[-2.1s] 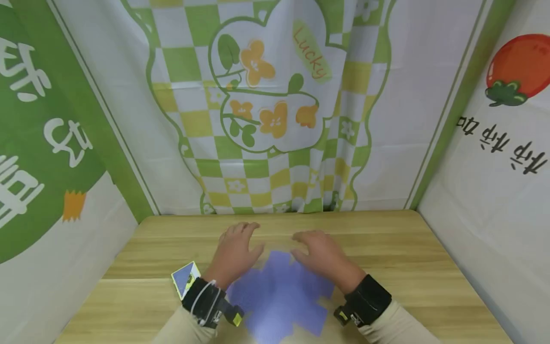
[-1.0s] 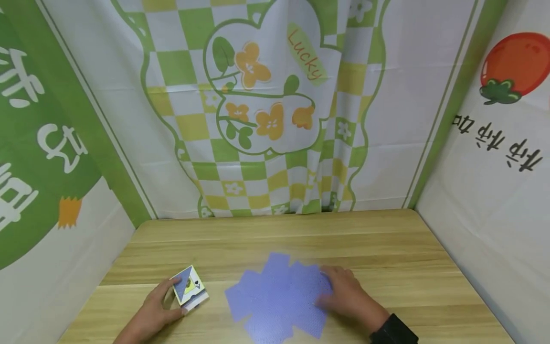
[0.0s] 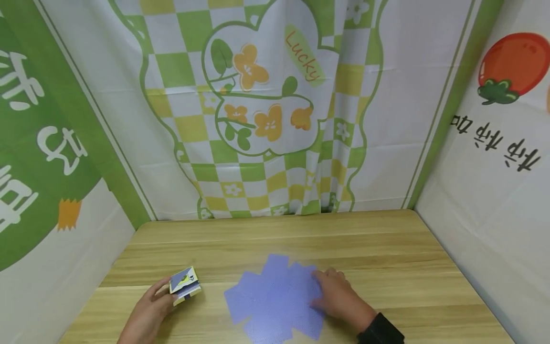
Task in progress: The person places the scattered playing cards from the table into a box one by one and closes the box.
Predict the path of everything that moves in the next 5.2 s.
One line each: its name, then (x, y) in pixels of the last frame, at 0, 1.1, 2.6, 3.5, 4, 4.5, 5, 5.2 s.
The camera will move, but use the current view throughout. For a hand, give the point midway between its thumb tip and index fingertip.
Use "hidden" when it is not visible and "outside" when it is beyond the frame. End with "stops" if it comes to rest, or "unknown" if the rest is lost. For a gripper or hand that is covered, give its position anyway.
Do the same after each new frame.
playing card box: (185, 284) (204, 273) (222, 263) (231, 261) (231, 256) stops
blue-backed playing card: hidden hidden (292, 287) (280, 256) (256, 279) (255, 277) (253, 275) (250, 272)
pile of blue-backed playing cards: (277, 301) (275, 301) (274, 304) (275, 315) stops
left hand: (171, 282) (195, 275) (212, 265) (223, 264) stops
right hand: (302, 286) (289, 286) (290, 283) (282, 254) (261, 271) (259, 268) (258, 266) (256, 265)

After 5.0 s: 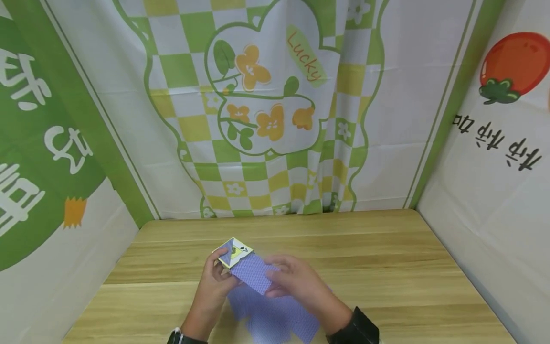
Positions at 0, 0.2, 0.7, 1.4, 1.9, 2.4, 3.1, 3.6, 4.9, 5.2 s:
playing card box: (234, 253) (233, 253) (241, 255) (241, 255) (245, 257) (243, 260) (224, 260) (226, 261) stops
left hand: (228, 260) (228, 259) (234, 263) (234, 263) (240, 265) (235, 265) (218, 264) stops
right hand: (259, 264) (258, 263) (254, 263) (252, 266) (253, 263) (265, 255) (311, 274) (299, 278) (274, 296) (279, 289)

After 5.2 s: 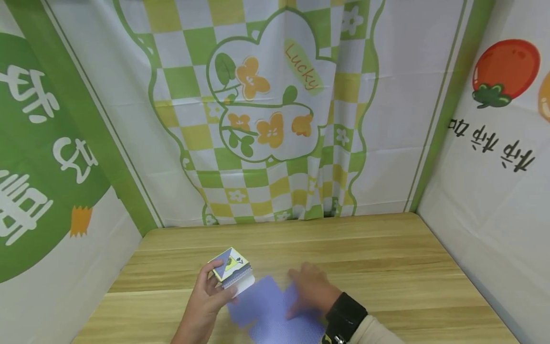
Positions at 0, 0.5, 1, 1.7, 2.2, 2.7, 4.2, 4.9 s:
blue-backed playing card: hidden hidden hidden hidden (309, 304) (309, 300) (279, 269) (257, 296)
right hand: (282, 294) (289, 288) (299, 285) (305, 303) (306, 301) (304, 289) (281, 266) (260, 287)

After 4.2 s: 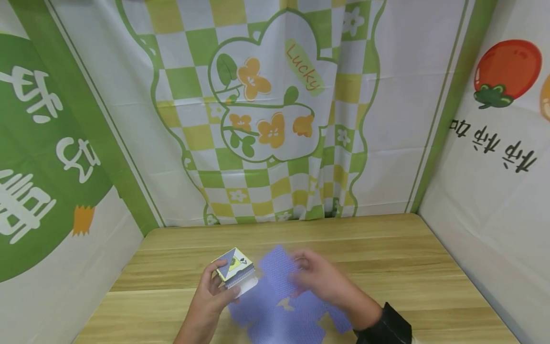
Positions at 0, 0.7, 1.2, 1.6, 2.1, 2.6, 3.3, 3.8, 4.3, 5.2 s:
playing card box: (235, 268) (235, 266) (240, 266) (240, 268) (247, 271) (244, 274) (232, 274) (223, 275) stops
blue-backed playing card: (280, 269) (258, 296) (256, 290) (253, 285) hidden hidden hidden hidden hidden hidden
blue-backed playing card: (341, 318) (341, 318) (341, 318) (341, 318) (341, 318) (341, 318) (341, 318) (331, 306) (337, 314) (338, 316)
left hand: (227, 272) (227, 276) (231, 275) (232, 277) (239, 279) (243, 278) (232, 275) (223, 277) (221, 279) (221, 281)
right hand: (281, 266) (260, 287) (258, 282) (258, 273) (256, 267) (252, 274) (270, 305) (318, 306) (315, 299) (295, 291)

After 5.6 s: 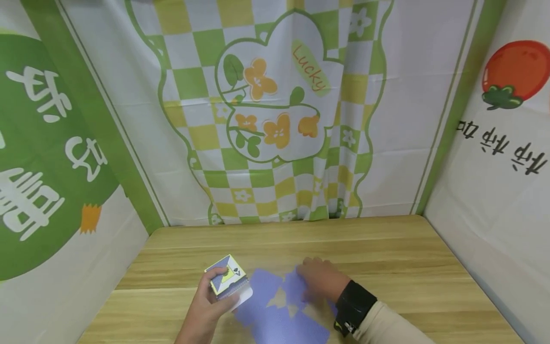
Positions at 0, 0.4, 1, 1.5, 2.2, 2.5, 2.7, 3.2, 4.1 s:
playing card box: (227, 277) (227, 278) (228, 278) (229, 278) (229, 279) (230, 279) (231, 279) (235, 278) (241, 277)
blue-backed playing card: hidden hidden hidden (309, 296) (313, 301) (310, 303) (303, 302) (278, 299) (261, 309)
left hand: (226, 280) (226, 280) (227, 280) (227, 280) (229, 281) (229, 281) (230, 282) (234, 281) (240, 286)
right hand: (295, 285) (291, 286) (299, 288) (314, 297) (309, 298) (302, 296) (297, 295) (276, 295) (256, 299)

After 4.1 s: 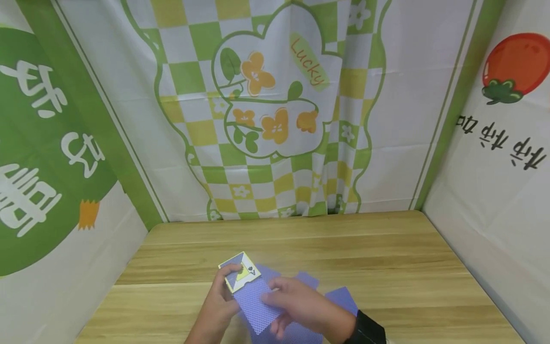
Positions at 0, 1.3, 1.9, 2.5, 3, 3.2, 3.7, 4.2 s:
blue-backed playing card: (344, 304) (344, 304) (344, 304) (337, 307) (321, 305) (316, 305) stops
pile of blue-backed playing cards: (288, 323) (288, 323) (288, 323) (288, 323) (279, 310) stops
right hand: (254, 294) (277, 271) (331, 278) (335, 290) (314, 298) (307, 299) (297, 305) (311, 303)

